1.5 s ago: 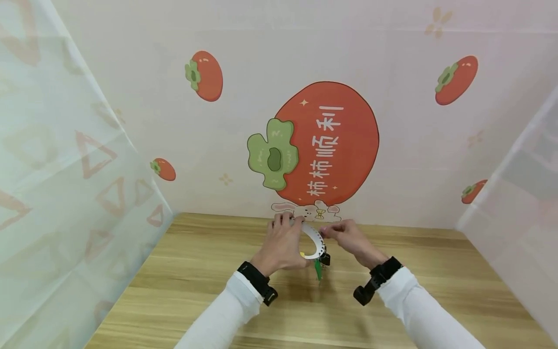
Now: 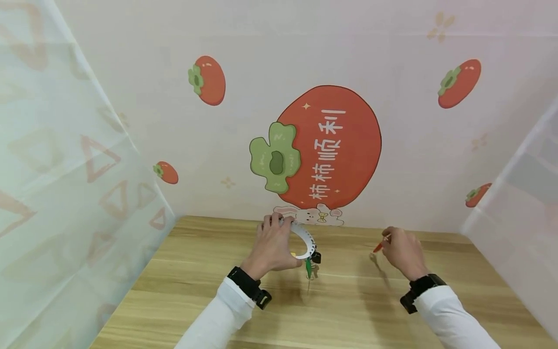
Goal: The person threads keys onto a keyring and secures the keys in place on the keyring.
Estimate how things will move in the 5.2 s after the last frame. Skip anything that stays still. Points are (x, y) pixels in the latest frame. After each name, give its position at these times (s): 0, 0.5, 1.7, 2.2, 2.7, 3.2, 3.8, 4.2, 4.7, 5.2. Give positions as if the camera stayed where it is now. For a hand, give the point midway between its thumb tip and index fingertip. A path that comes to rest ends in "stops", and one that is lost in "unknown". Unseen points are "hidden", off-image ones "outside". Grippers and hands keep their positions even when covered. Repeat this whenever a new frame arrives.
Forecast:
large metal keyring with yellow grip and tagged keys: (300, 243) (301, 243) (307, 243) (310, 245) stops
key with red tag: (377, 250) (348, 245) (325, 253) (328, 254) (327, 255) hidden hidden hidden hidden hidden
left hand: (294, 242) (295, 241) (302, 242) (305, 245) stops
right hand: (381, 240) (349, 228) (324, 241) (324, 241) (322, 247) (321, 246) (320, 243) stops

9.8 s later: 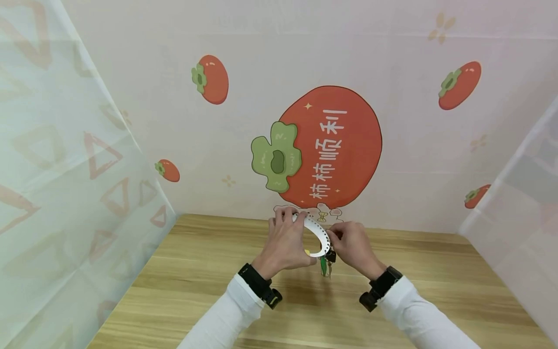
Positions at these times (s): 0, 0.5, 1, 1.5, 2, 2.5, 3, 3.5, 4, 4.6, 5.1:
large metal keyring with yellow grip and tagged keys: (315, 239) (315, 238) (316, 239) (315, 240) (313, 243) (312, 244) (312, 246) (309, 235) (312, 231) (316, 254) (315, 260)
key with red tag: hidden hidden hidden hidden hidden hidden hidden (325, 260) (325, 260) (325, 294) (322, 296)
left hand: (308, 238) (309, 237) (309, 236) (309, 239) (309, 242) (307, 244) (311, 247) (296, 232) (300, 232) (301, 252) (301, 256)
right hand: (322, 237) (322, 236) (321, 235) (322, 237) (322, 238) (324, 243) (315, 233) (319, 235) (325, 232) (324, 257) (324, 265)

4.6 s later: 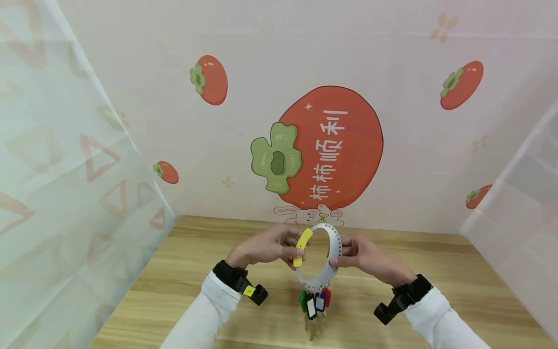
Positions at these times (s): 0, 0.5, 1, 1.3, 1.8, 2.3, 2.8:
key with red tag: (327, 298) (323, 299) (321, 286) (321, 283) (321, 282) (321, 281) (321, 277)
left hand: (302, 255) (302, 259) (296, 243) (294, 243) (294, 249) (294, 253) (298, 258)

